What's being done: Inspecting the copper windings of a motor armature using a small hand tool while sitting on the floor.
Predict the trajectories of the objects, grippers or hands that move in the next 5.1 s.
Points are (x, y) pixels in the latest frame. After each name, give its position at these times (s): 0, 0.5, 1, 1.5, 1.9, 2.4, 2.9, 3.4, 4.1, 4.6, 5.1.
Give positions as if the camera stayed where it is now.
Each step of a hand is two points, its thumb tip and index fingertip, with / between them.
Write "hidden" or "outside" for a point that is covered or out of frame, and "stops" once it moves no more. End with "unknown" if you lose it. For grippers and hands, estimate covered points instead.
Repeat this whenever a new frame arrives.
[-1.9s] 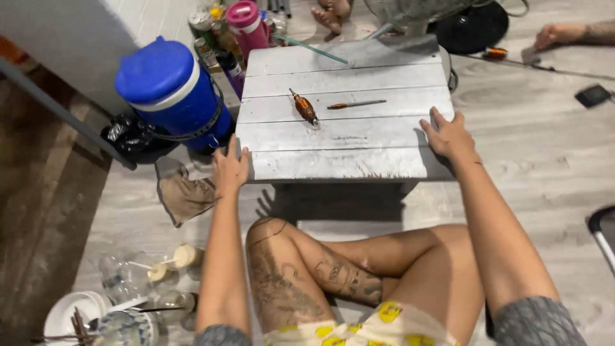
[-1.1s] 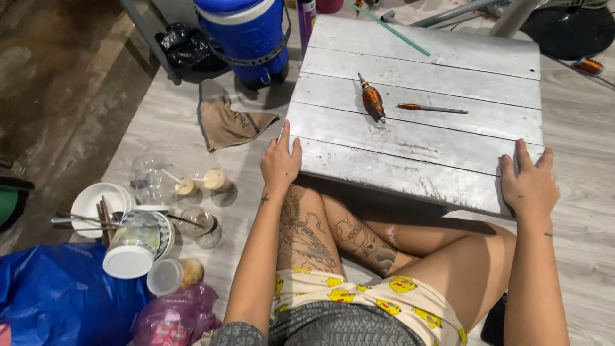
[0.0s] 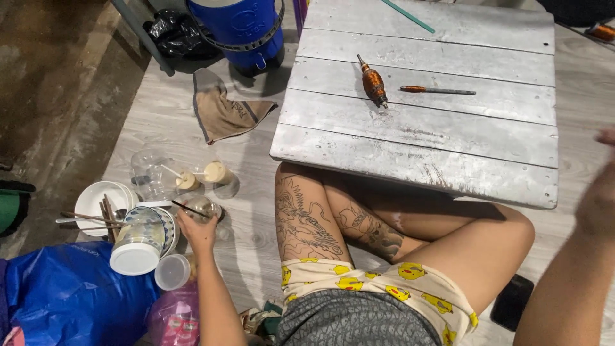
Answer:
clear plastic cup with black straw: (200, 211) (176, 166) (211, 184) (264, 286) (264, 273) (259, 264) (255, 267) (261, 278) (219, 232) (204, 226) (204, 226)
left hand: (216, 215)/(179, 205) (195, 168)/(131, 151) (244, 212)/(177, 163) (280, 318)/(264, 293) (294, 295)/(297, 280) (288, 299)/(297, 283) (283, 303)/(287, 287) (254, 301)/(252, 272) (239, 234)/(202, 226) (231, 243)/(194, 231) (276, 240)/(252, 219)

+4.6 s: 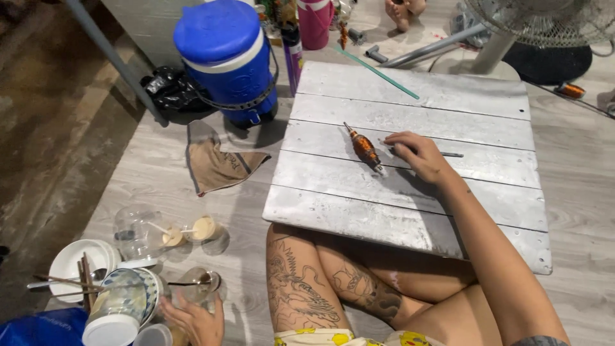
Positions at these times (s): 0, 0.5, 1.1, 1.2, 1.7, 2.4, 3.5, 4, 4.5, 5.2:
copper-wound motor armature: (365, 150) (365, 150) (365, 150) (360, 140) (364, 139) (367, 142) (358, 105) (370, 114) (369, 117) (368, 107)
left hand: (221, 298)/(182, 288) (270, 295)/(245, 273) (344, 169)/(369, 138) (349, 166)/(372, 137) (361, 163)/(369, 149) (366, 158)/(366, 143) (368, 110)/(359, 113) (378, 125)/(368, 124) (377, 125)/(368, 131) (374, 116)/(365, 116)
right hand: (395, 148)/(387, 142) (383, 144)/(383, 138) (385, 158)/(383, 149) (387, 154)/(386, 147) (367, 160)/(376, 148) (391, 150)/(381, 139) (408, 138)/(406, 105) (387, 140)/(404, 101) (377, 141)/(373, 134) (385, 132)/(377, 127)

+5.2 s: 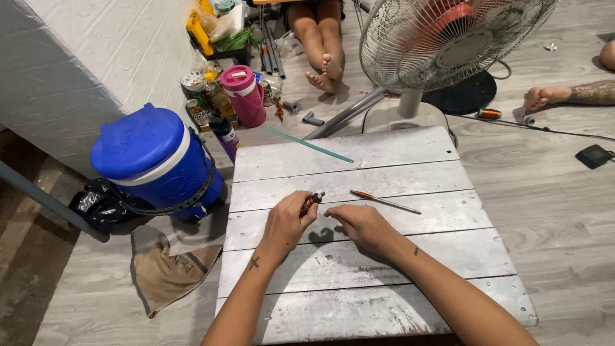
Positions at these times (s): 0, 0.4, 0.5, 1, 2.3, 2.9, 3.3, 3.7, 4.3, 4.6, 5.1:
copper-wound motor armature: (307, 205) (310, 209) (312, 210) (338, 231) (314, 208) (331, 227) (316, 213) (318, 227) (322, 219) (317, 216) (334, 240)
left hand: (319, 200)/(311, 198) (320, 209)/(311, 203) (322, 211)/(312, 204) (344, 234)/(333, 225) (327, 209)/(313, 211) (339, 232)/(326, 227) (331, 219)/(319, 216) (333, 232)/(327, 233) (333, 223)/(318, 227) (330, 215)/(319, 227) (339, 247)/(332, 256)
right hand: (335, 215)/(325, 211) (335, 226)/(333, 230) (338, 226)/(332, 230) (347, 215)/(348, 211) (338, 224)/(337, 222) (345, 206)/(342, 205) (341, 229)/(344, 232) (343, 228)/(344, 232) (338, 227)/(343, 225) (336, 230)/(339, 227) (343, 231)/(342, 229)

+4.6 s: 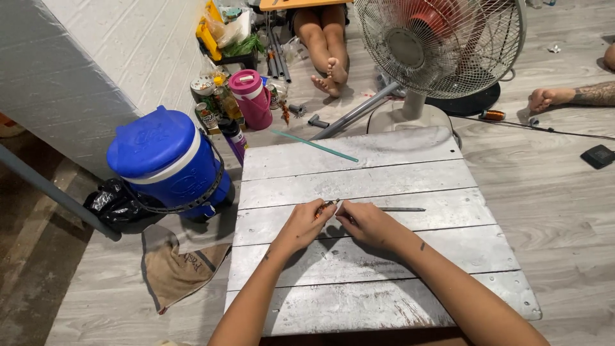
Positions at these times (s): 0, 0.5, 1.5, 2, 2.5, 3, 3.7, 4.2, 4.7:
copper-wound motor armature: (322, 209) (338, 232) (315, 200) (333, 224) (324, 222) (314, 212) (302, 209) (277, 199) (255, 192)
thin metal rod with copper-colored tip: (390, 210) (390, 210) (390, 210) (390, 210) (390, 210) (341, 207) (339, 212) (376, 181) (417, 180)
left hand: (335, 208)/(324, 220) (343, 238)/(337, 247) (325, 196)/(323, 214) (338, 226)/(332, 240) (338, 226)/(333, 230) (320, 195)/(323, 208) (302, 182)/(311, 195) (271, 176)/(281, 187) (240, 173)/(252, 181)
right hand: (341, 222)/(343, 219) (346, 222)/(346, 221) (343, 212)/(344, 212) (343, 214)/(341, 215) (339, 220)/(337, 219) (350, 205)/(340, 198) (343, 217)/(339, 211) (381, 199)/(377, 190) (421, 199)/(420, 186)

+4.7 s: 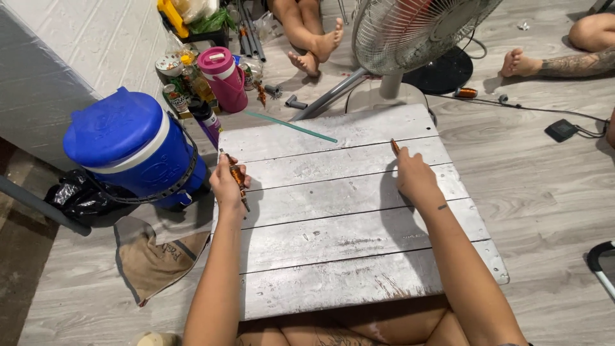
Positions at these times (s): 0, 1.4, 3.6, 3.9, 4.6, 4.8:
copper-wound motor armature: (236, 177) (257, 176) hidden (276, 202) (298, 211) (297, 204)
thin metal rod with copper-colored tip: (401, 159) (429, 173) stops
left hand: (219, 157)/(233, 165) (252, 149)/(263, 161) unknown
right hand: (405, 178)/(404, 164) (376, 170)/(364, 143) (299, 197)/(294, 197) (303, 196)/(301, 195) (308, 196)/(311, 194) (308, 198)/(310, 196)

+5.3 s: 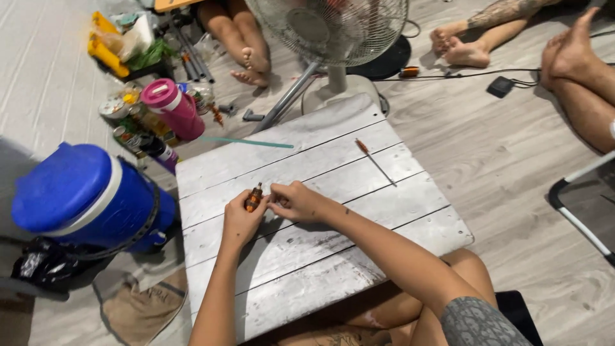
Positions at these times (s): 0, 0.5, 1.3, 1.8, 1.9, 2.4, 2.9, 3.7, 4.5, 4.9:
copper-wound motor armature: (253, 200) (264, 207) (262, 208) (279, 231) (286, 230) (250, 203) (266, 227) (255, 214) (276, 228) (263, 212)
left hand: (267, 199)/(262, 203) (276, 214)/(269, 215) (272, 215)/(266, 219) (285, 243)/(282, 246) (293, 244)/(281, 247) (260, 212)/(257, 216) (276, 239)/(265, 242) (267, 222)/(262, 225) (285, 242)/(276, 223) (278, 221)/(263, 207)
right hand: (271, 207)/(275, 204) (281, 204)/(284, 203) (274, 213)/(276, 212) (284, 207)/(286, 205) (281, 206)/(284, 203) (266, 208)/(271, 204) (277, 211)/(279, 210) (269, 215)/(268, 216) (282, 202)/(280, 203) (274, 211)/(276, 212)

